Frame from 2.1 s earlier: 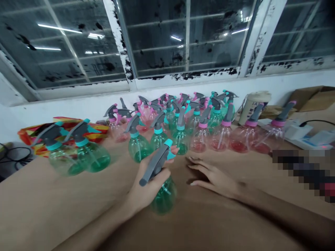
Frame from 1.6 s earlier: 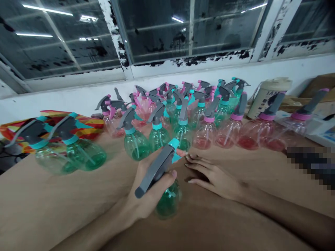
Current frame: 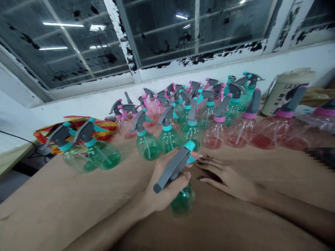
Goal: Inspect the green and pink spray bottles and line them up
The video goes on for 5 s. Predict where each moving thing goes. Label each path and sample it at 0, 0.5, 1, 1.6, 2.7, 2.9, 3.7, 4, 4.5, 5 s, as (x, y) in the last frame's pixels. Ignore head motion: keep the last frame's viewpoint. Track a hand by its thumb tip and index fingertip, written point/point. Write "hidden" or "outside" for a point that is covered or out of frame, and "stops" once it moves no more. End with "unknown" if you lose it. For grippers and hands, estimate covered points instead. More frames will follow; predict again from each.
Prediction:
green spray bottle: (180, 186) (179, 185) (180, 185) (180, 188) (180, 188) (179, 188) (178, 191) (132, 181) (122, 153) (123, 145)
left hand: (190, 173)/(197, 168) (188, 173)/(196, 172) (187, 173)/(192, 170) (193, 170)/(198, 166) (191, 176)/(197, 168) (192, 170)/(197, 167) (182, 191)/(177, 177) (131, 177)/(127, 170) (122, 148)/(118, 145) (122, 141)/(119, 139)
right hand: (204, 182)/(195, 165) (204, 181)/(195, 165) (204, 181)/(195, 165) (204, 181)/(196, 166) (204, 181)/(195, 166) (204, 181)/(195, 165) (204, 182)/(196, 166) (205, 183)/(197, 167) (184, 168)/(182, 160) (143, 150)/(150, 133)

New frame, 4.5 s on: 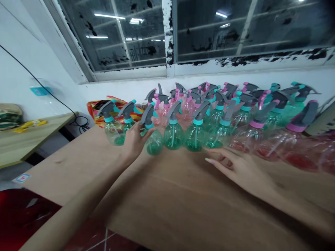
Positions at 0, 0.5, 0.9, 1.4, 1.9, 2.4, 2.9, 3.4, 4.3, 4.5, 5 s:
green spray bottle: (152, 134) (152, 127) (151, 125) stops
green spray bottle: (173, 128) (173, 128) (174, 127) (166, 148) (183, 185) (203, 170) (215, 163) stops
left hand: (154, 129)/(149, 126) (154, 123)/(150, 122) (149, 136)/(143, 124) (155, 162)/(152, 146) (199, 166)/(201, 148) (212, 157)/(224, 140) (225, 152)/(231, 153) (222, 155)/(234, 141) (220, 154)/(233, 143) (220, 154)/(234, 141) (227, 152)/(235, 145)
right hand: (211, 160)/(208, 153) (173, 135)/(180, 122) (168, 132)/(178, 125) (162, 156)/(172, 143) (180, 208)/(191, 171) (231, 185)/(223, 163) (229, 181)/(223, 161) (231, 179)/(223, 160) stops

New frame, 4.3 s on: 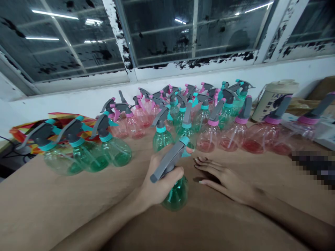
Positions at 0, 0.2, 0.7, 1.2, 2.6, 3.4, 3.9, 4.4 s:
left hand: (179, 169)/(192, 153) (180, 169)/(192, 150) (185, 166)/(192, 156) (180, 168)/(191, 161) (179, 166)/(187, 154) (183, 161)/(188, 152) (187, 163)/(190, 155) (191, 169)/(180, 144)

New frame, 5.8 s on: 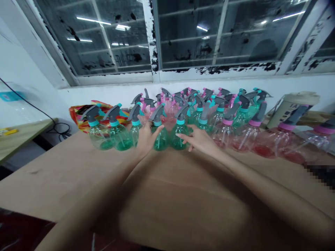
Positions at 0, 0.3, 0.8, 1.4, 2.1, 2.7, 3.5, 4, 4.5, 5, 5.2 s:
green spray bottle: (181, 129) (180, 128) (179, 130) (177, 164) (188, 176) (198, 155) (197, 154) stops
left hand: (162, 126)/(158, 126) (162, 125)/(155, 117) (149, 147)/(145, 137) (188, 155)/(180, 131) (195, 160)/(204, 153) (205, 143)/(215, 130) (203, 144)/(212, 139) (204, 144)/(208, 142) (204, 144)/(208, 145) stops
right hand: (177, 135)/(185, 125) (173, 132)/(185, 123) (174, 138)/(184, 126) (174, 177)/(184, 158) (217, 188)/(210, 169) (214, 182)/(208, 165) (220, 180)/(210, 164) (221, 177)/(211, 167) stops

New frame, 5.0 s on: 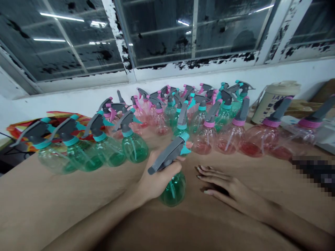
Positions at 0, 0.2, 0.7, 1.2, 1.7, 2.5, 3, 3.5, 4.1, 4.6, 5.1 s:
left hand: (180, 163)/(184, 160) (180, 163)/(184, 161) (181, 161)/(190, 155) (177, 161)/(184, 155) (176, 160)/(169, 165) (177, 162)/(183, 159) (179, 162)/(169, 168) (182, 157)/(184, 153) (182, 156)/(183, 157) (183, 158)/(176, 147) (174, 166)/(172, 159)

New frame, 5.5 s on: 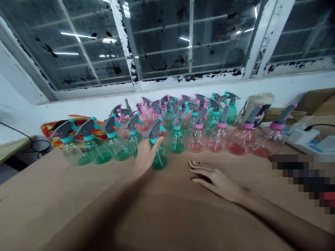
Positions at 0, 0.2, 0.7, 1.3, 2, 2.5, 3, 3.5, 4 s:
green spray bottle: (157, 147) (157, 141) (157, 135) stops
green spray bottle: (177, 134) (177, 134) (177, 134) (176, 135) (162, 191) (166, 173) (169, 166) stops
left hand: (161, 139)/(158, 143) (162, 132)/(158, 136) (162, 128)/(155, 124) (144, 185)/(147, 172) (173, 170)/(175, 151) (173, 161)/(180, 145) (175, 157)/(181, 149) (175, 155)/(178, 153) (173, 158)/(180, 149)
right hand: (195, 181)/(188, 171) (195, 182)/(188, 171) (188, 156)/(186, 150) (172, 136)/(184, 132) (151, 205)/(172, 177) (194, 178)/(193, 164) (196, 181)/(194, 160) (199, 181)/(195, 160) (200, 179)/(196, 159)

